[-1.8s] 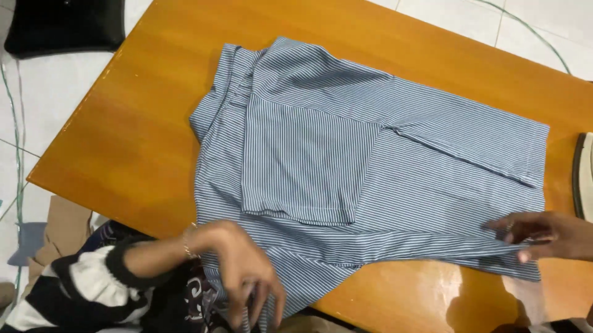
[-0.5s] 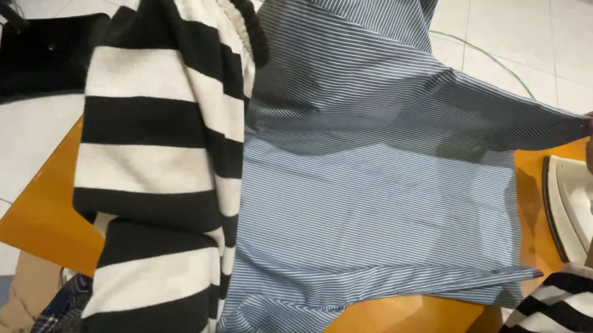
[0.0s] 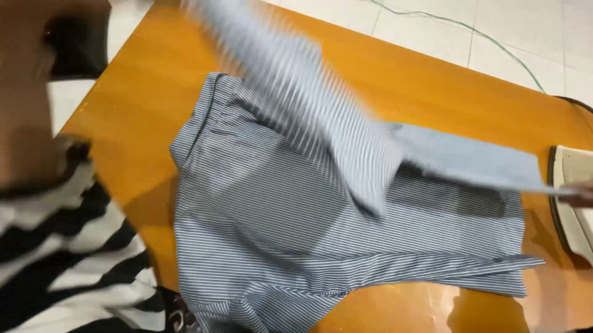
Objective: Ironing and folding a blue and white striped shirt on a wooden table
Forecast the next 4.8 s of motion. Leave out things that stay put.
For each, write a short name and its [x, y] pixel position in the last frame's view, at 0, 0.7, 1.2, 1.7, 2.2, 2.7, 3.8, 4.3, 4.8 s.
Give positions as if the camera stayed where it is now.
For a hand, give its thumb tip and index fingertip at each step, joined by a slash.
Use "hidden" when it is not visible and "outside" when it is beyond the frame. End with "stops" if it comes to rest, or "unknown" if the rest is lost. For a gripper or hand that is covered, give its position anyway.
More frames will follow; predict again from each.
blue and white striped shirt: [347, 194] [349, 206] [350, 199] [353, 196] [347, 193] [347, 193] [350, 194] [356, 191] [358, 194]
left hand: [45, 102]/[76, 105] [244, 76]/[262, 74] [220, 51]/[235, 54] [289, 117]/[284, 84] [272, 94]/[264, 64] [272, 100]/[266, 73] [284, 109]/[274, 77] [257, 257]/[288, 208] [227, 290]/[237, 258]

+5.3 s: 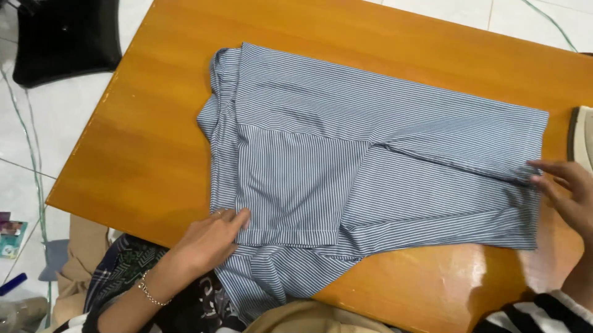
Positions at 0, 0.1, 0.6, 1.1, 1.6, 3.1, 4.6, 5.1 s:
blue and white striped shirt: [366, 166] [364, 169] [367, 166] [368, 171] [369, 167] [362, 171] [368, 171] [386, 137]
left hand: [228, 244]/[241, 227] [217, 239]/[241, 229] [246, 216]/[255, 204] [324, 53]/[326, 46] [290, 106]/[294, 72] [318, 86]/[316, 60] [287, 293]/[290, 290] unknown
right hand: [529, 179]/[529, 162] [514, 188]/[512, 166] [333, 242]/[329, 229] [390, 140]/[389, 134] [360, 143]/[360, 108] [360, 130]/[366, 111] [537, 250]/[532, 243] [567, 212]/[563, 186]

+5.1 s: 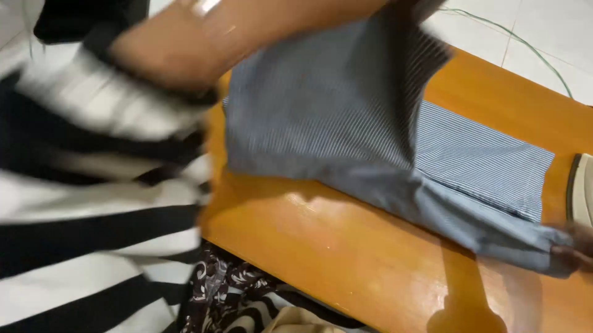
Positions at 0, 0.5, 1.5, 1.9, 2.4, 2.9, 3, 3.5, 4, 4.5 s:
blue and white striped shirt: [389, 153] [393, 155] [382, 145] [385, 146] [388, 139] [378, 135] [376, 132] [376, 130] [378, 134] [380, 143]
right hand: [549, 248]/[548, 224] [531, 201]/[539, 200] [548, 206]/[551, 214] [535, 201]/[546, 205] [393, 147]/[403, 126] [427, 30]/[436, 40] [431, 12]/[439, 22] [412, 34]/[383, 20] [403, 75]/[369, 41] [414, 46]/[372, 9]

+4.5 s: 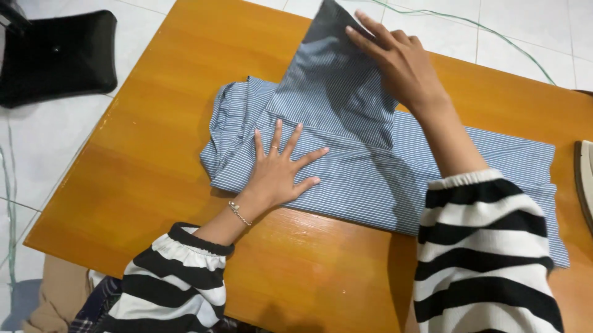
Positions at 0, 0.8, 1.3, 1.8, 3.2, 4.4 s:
left hand: [322, 181]/[328, 147] [296, 88]/[288, 80] [291, 86]/[287, 77] [294, 78]/[293, 76] [289, 93]/[282, 69] [286, 86]/[281, 82]
right hand: [397, 63]/[348, 33] [385, 113]/[391, 109] [384, 116]/[386, 110] [384, 114]/[388, 109] [387, 118]/[394, 102] [400, 121]/[398, 107]

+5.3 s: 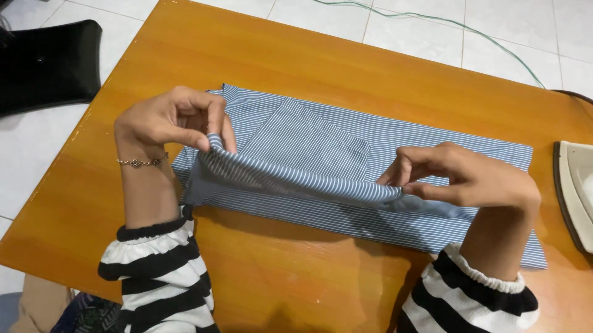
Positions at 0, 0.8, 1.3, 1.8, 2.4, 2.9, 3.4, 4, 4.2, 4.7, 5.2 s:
blue and white striped shirt: [357, 171] [359, 171] [352, 170] [346, 168] stops
white iron with orange handle: [576, 192] [576, 192] [576, 192] [576, 192] [576, 192] [576, 192] outside outside [548, 175] [470, 184] [498, 196]
left hand: [209, 145]/[209, 140] [261, 100]/[255, 83] [312, 127]/[307, 104] [312, 125]/[307, 99] [312, 126]/[310, 99] [358, 186]/[367, 150] stops
right hand: [404, 189]/[407, 194] [357, 127]/[364, 118] [330, 150]/[330, 123] [496, 202]/[498, 195] [492, 189]/[524, 164] [470, 215]/[483, 184] outside outside [591, 192]/outside [467, 183]/[477, 205] [500, 207]/[517, 218]

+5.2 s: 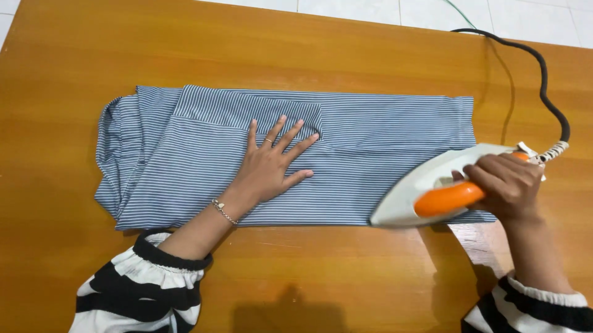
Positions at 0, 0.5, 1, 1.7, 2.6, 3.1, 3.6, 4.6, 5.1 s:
white iron with orange handle: [449, 188] [440, 183] [416, 152] [427, 109] [426, 113] [426, 111] [427, 114] [383, 147] [387, 136]
left hand: [312, 173]/[317, 135] [312, 173]/[316, 135] [311, 171]/[315, 133] [310, 168]/[315, 129] [309, 168]/[314, 129] [310, 168]/[316, 128] [310, 167]/[317, 128] [295, 148]/[307, 120] [302, 156]/[304, 124]
right hand: [454, 169]/[471, 176] [458, 153]/[472, 172] [433, 117]/[445, 133] [442, 98]/[454, 91] [432, 88]/[455, 94] [443, 94]/[457, 95] [437, 79]/[455, 96] [387, 130]/[395, 126] [395, 123]/[407, 112]

